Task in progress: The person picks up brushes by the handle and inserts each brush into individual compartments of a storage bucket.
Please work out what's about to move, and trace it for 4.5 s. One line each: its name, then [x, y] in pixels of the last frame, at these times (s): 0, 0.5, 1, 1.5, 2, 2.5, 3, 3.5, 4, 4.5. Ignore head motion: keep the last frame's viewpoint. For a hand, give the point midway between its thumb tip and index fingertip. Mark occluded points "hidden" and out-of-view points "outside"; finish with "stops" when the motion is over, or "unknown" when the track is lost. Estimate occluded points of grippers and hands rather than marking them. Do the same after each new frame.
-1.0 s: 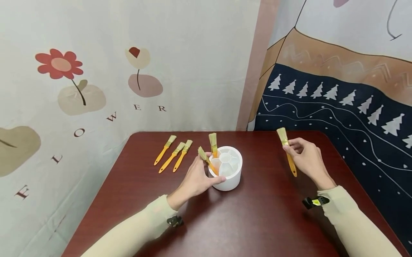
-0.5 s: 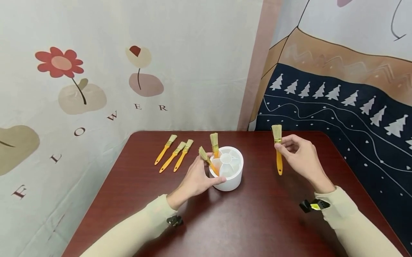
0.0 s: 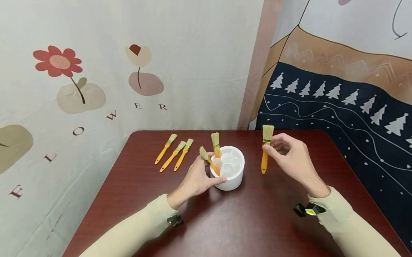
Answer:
yellow-handled brush: [266, 148] [254, 150] [244, 152] [233, 157] [228, 164] [225, 171] [221, 173] stops
left hand: [215, 167] [214, 167] [214, 167] [214, 167] [215, 167] [214, 167] [214, 167] [214, 166] [213, 167] [203, 170]
right hand: [261, 145] [250, 150] [239, 154] [228, 161] [225, 168] [223, 175] [220, 176] [229, 163] [227, 162] [226, 162]

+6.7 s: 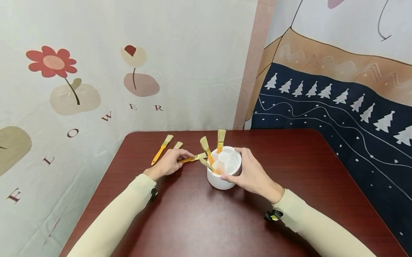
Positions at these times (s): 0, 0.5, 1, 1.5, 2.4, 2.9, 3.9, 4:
yellow-handled brush: [209, 166] [208, 165] [208, 165] [207, 164] [206, 162] [205, 159] [205, 154] [205, 154]
yellow-handled brush: [193, 158] [194, 158] [194, 158] [192, 156] [190, 147] [189, 146] [193, 147] [193, 147]
left hand: [182, 160] [189, 159] [188, 159] [186, 158] [185, 149] [184, 144] stops

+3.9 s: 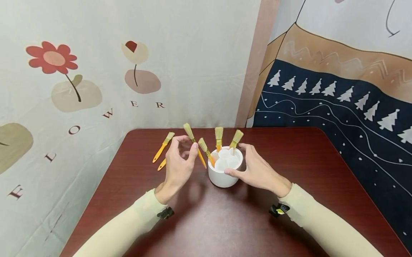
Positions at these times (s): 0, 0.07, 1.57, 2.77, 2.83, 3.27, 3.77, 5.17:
yellow-handled brush: [195, 145] [196, 145] [212, 158] [209, 160] stops
left hand: [188, 142] [189, 143] [205, 156] [205, 164] [205, 164] [204, 165] [204, 166] [176, 149]

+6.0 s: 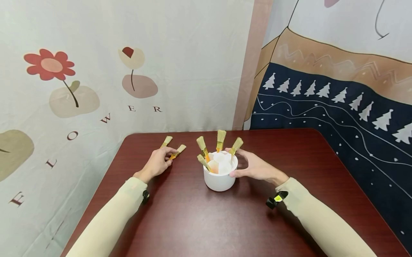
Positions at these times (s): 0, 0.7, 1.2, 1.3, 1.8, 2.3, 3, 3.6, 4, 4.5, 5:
yellow-handled brush: [204, 148] [206, 146] [211, 144] [211, 143] [213, 143] [213, 143] [213, 143] [213, 143] [214, 142] stops
yellow-handled brush: [206, 164] [204, 160] [204, 157] [203, 156] [203, 154] stops
yellow-handled brush: [175, 154] [181, 159] [181, 158] [181, 159] [182, 159] [180, 155] [179, 147] [182, 145] [188, 146] [193, 148] [196, 146]
left hand: [168, 156] [173, 159] [176, 159] [176, 160] [176, 159] [174, 156] [173, 148] [178, 144] [184, 144] [187, 144] [190, 142]

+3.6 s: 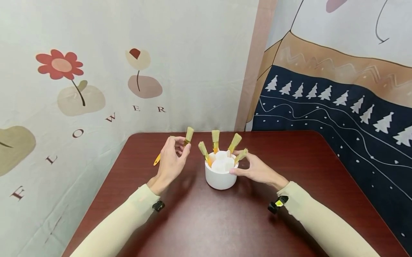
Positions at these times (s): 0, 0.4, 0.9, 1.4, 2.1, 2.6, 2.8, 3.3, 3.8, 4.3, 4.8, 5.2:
yellow-handled brush: [216, 143] [217, 142] [218, 142] [220, 142] [222, 141] stops
yellow-handled brush: [186, 143] [192, 145] [196, 146] [200, 145] [204, 149] [206, 154] [205, 155] stops
left hand: [181, 143] [187, 143] [191, 143] [193, 141] [197, 146] [200, 155] [200, 157] [202, 161] [201, 163] [198, 160] [186, 155] [176, 151]

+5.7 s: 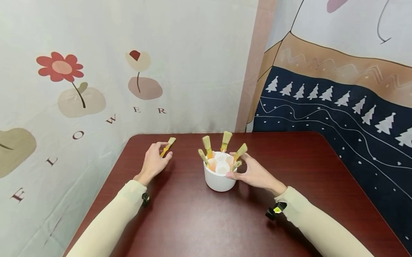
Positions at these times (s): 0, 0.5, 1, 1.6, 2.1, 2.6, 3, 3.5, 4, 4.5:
yellow-handled brush: [225, 143] [225, 143] [230, 144] [233, 145] [234, 146] [234, 146] [234, 146] [234, 146] [236, 148] [238, 149]
yellow-handled brush: [208, 148] [208, 148] [211, 146] [213, 145] [215, 145] [215, 144] [215, 144] [215, 144] [218, 144] [219, 143]
yellow-handled brush: [205, 159] [205, 159] [205, 157] [205, 154] [205, 154] [205, 153] stops
yellow-handled brush: [166, 149] [165, 149] [169, 150] [177, 153] [181, 155] [181, 155] [181, 155] [182, 155] [181, 153] [182, 148]
left hand: [163, 148] [159, 151] [160, 153] [166, 156] [170, 158] [175, 156] [176, 157] [177, 156] [176, 156] [176, 152]
right hand: [222, 163] [222, 164] [222, 166] [220, 167] [220, 168] stops

